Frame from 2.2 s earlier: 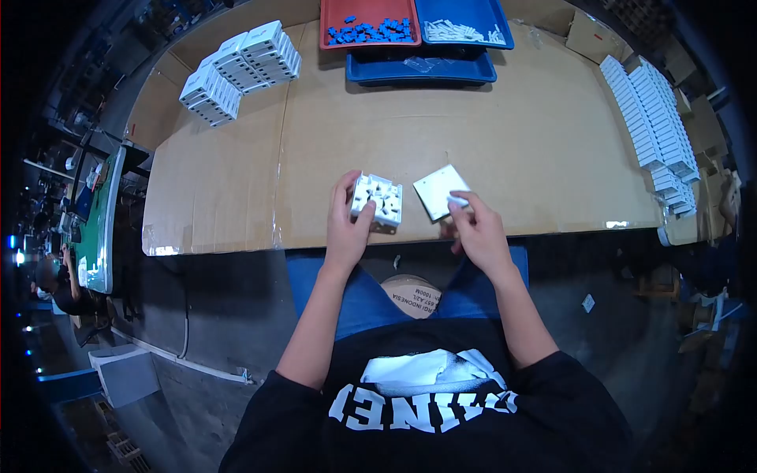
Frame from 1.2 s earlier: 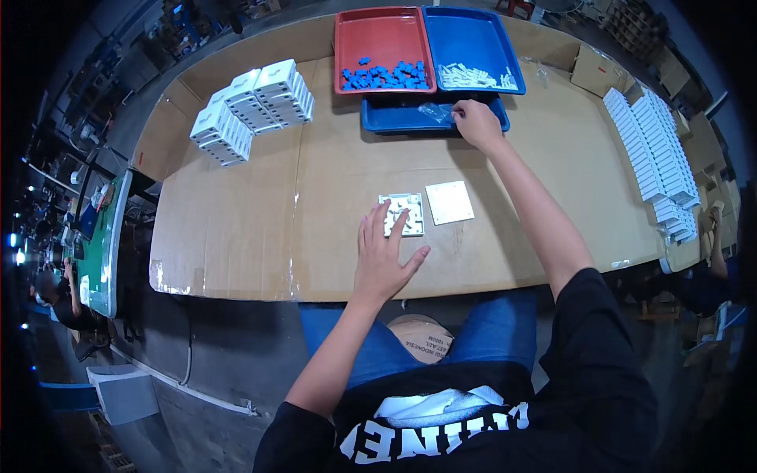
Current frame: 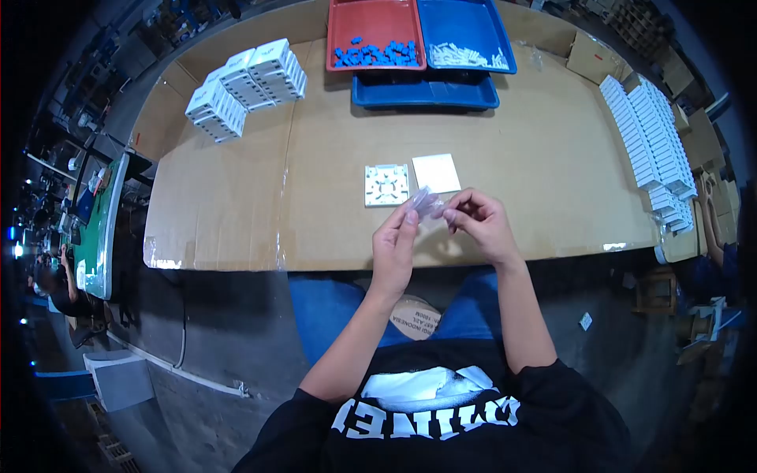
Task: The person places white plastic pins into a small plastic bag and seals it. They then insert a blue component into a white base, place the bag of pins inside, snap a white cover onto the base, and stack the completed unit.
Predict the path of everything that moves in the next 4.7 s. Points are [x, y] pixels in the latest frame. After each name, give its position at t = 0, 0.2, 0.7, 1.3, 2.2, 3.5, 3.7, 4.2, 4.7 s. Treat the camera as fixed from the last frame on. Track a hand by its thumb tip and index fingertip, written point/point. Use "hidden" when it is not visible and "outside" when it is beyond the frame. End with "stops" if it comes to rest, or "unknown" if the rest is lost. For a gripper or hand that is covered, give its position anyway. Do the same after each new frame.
small clear plastic bag: [426, 203] [426, 226] [429, 246] [436, 259] [430, 273] [428, 256] [419, 231] stops
left hand: [413, 210]/[426, 196] [416, 221]/[433, 212] [426, 244]/[423, 239] [435, 273]/[448, 258] [431, 255]/[445, 260] [423, 237]/[446, 245] [408, 213]/[437, 221] stops
right hand: [447, 213]/[447, 210] [444, 235]/[443, 233] [457, 239]/[450, 222] [455, 263]/[456, 258] [448, 277]/[442, 270] [448, 216]/[440, 222] [471, 128]/[465, 133] [483, 61]/[474, 63] [476, 60]/[473, 58]

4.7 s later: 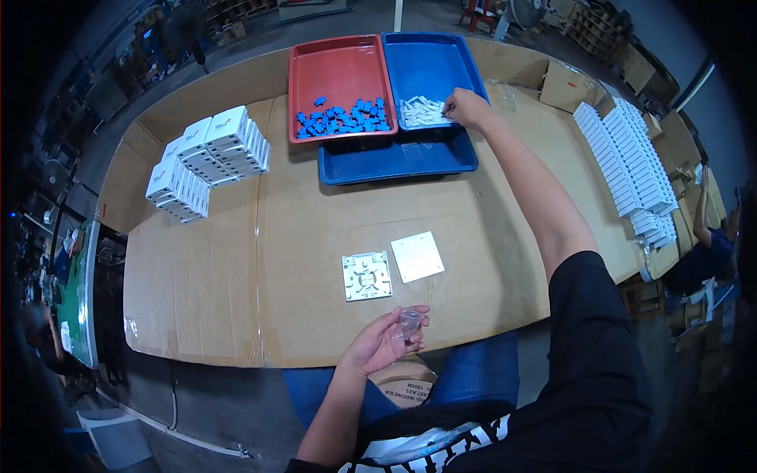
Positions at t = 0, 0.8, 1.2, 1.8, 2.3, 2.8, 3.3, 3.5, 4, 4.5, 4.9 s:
small clear plastic bag: [409, 323] [407, 326] [402, 331] [404, 339] [398, 348] [402, 346] [403, 334] [406, 332] [406, 329] [405, 328] [404, 334]
small white pin: hidden [464, 107] [431, 267] [410, 331] [405, 336] [400, 341] [396, 345] [398, 343] [399, 341] hidden hidden
small white pin: hidden hidden hidden hidden hidden hidden hidden hidden hidden [484, 116] [420, 313]
left hand: [396, 308]/[427, 309] [394, 310]/[426, 313] [390, 311]/[422, 312] [394, 318]/[417, 321] [395, 322]/[416, 318] [395, 326]/[417, 326] [392, 313]/[425, 315] [395, 311]/[428, 313] [395, 310]/[428, 311] [396, 310]/[426, 307] [396, 317]/[423, 319]
right hand: [450, 114]/[446, 112] [471, 102]/[467, 102] [439, 261]/[434, 257] [416, 329]/[408, 323] [397, 335]/[396, 342] [402, 338]/[400, 338] [453, 129]/[450, 127] [452, 107]/[451, 100] [443, 105]/[448, 102] [493, 118]/[489, 108] [430, 311]/[425, 304]

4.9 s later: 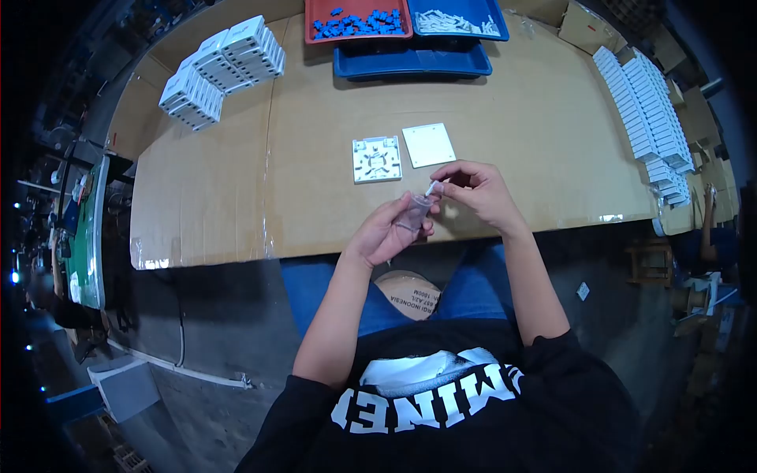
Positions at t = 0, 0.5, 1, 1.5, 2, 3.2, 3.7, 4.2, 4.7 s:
right hand: [440, 185]/[435, 179] [429, 207]/[419, 202] [414, 200]/[407, 209] [411, 204]/[404, 215] [467, 73]/[460, 76] [465, 27]/[462, 25] [468, 27]/[466, 26] [469, 25]/[469, 21] [493, 1]/outside

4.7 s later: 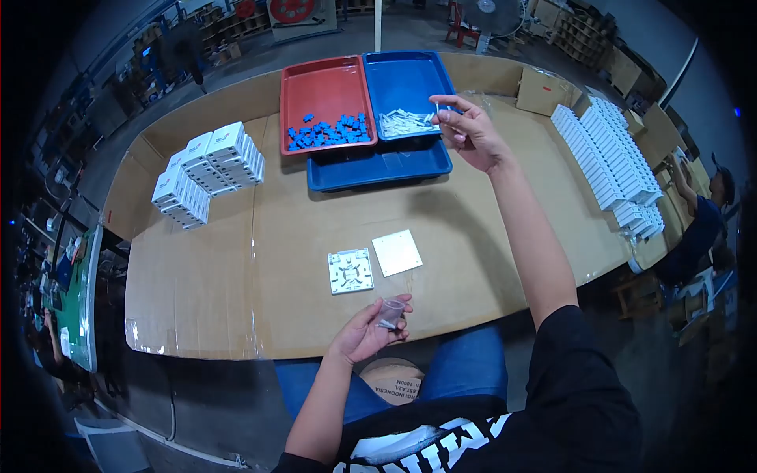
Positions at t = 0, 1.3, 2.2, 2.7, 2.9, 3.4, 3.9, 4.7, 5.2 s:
small clear plastic bag: [390, 315] [384, 325] [387, 318] [390, 316] [391, 315] [391, 316] [389, 313] [388, 324] [384, 328]
small white pin: hidden hidden hidden hidden hidden [438, 90] [437, 194] hidden hidden
right hand: [441, 112]/[435, 106] [385, 309]/[380, 310] [400, 271]/[391, 271] [442, 121]/[441, 118] [439, 124]/[437, 122] [441, 97]/[435, 90] [440, 193]/[434, 183] [398, 312]/[391, 310] [384, 315]/[381, 319]

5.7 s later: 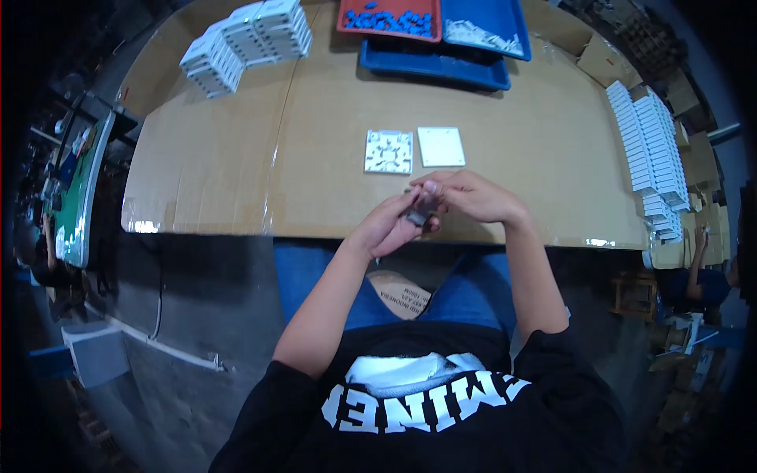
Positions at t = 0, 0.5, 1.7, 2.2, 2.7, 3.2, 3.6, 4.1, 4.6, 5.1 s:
small clear plastic bag: [422, 209] [424, 207] [430, 201] [418, 194] [438, 230] [438, 258] [432, 244] [436, 213] [424, 215] [425, 222]
thin translucent white pin: hidden hidden hidden [546, 34] [476, 203] hidden hidden hidden hidden hidden
left hand: [416, 189]/[438, 193] [412, 182]/[445, 193] [423, 181]/[450, 194] [407, 182]/[429, 179] [423, 210]/[449, 207] [428, 236]/[450, 234] [421, 218]/[445, 224] [431, 221]/[440, 220] [413, 210]/[413, 204] [417, 215]/[414, 210]
right hand: [428, 187]/[415, 197] [468, 104]/[459, 107] [497, 32]/[496, 30] [570, 38]/[566, 31] [496, 201]/[498, 194] [454, 241]/[447, 237] [451, 248]/[446, 243] [445, 206]/[452, 188] [436, 214]/[437, 199] [440, 220]/[439, 212]

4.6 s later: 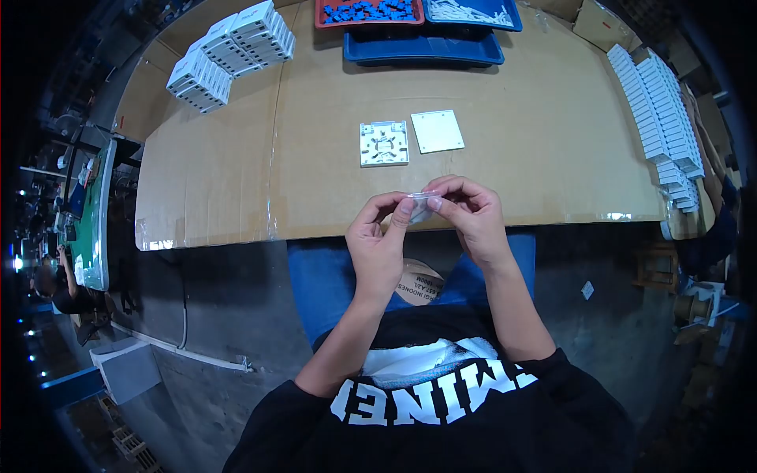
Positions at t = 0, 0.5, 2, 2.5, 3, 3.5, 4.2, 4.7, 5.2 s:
small clear plastic bag: [419, 207] [420, 214] [428, 223] [429, 215] [430, 210] [430, 215] [413, 214] [418, 218] [420, 216]
left hand: [407, 203]/[407, 197] [411, 208]/[408, 203] [412, 211]/[424, 209] [408, 212]/[418, 205] [410, 216]/[411, 206] [414, 220]/[410, 209] [408, 217]/[394, 197] [413, 224]/[398, 191] [413, 224]/[405, 203]
right hand: [432, 204]/[431, 188] [435, 210]/[434, 202] [444, 217]/[437, 215] [450, 220]/[441, 212] [434, 227]/[427, 200] [425, 220]/[421, 208] [430, 217]/[426, 196] [429, 222]/[427, 211] [426, 218]/[428, 208]

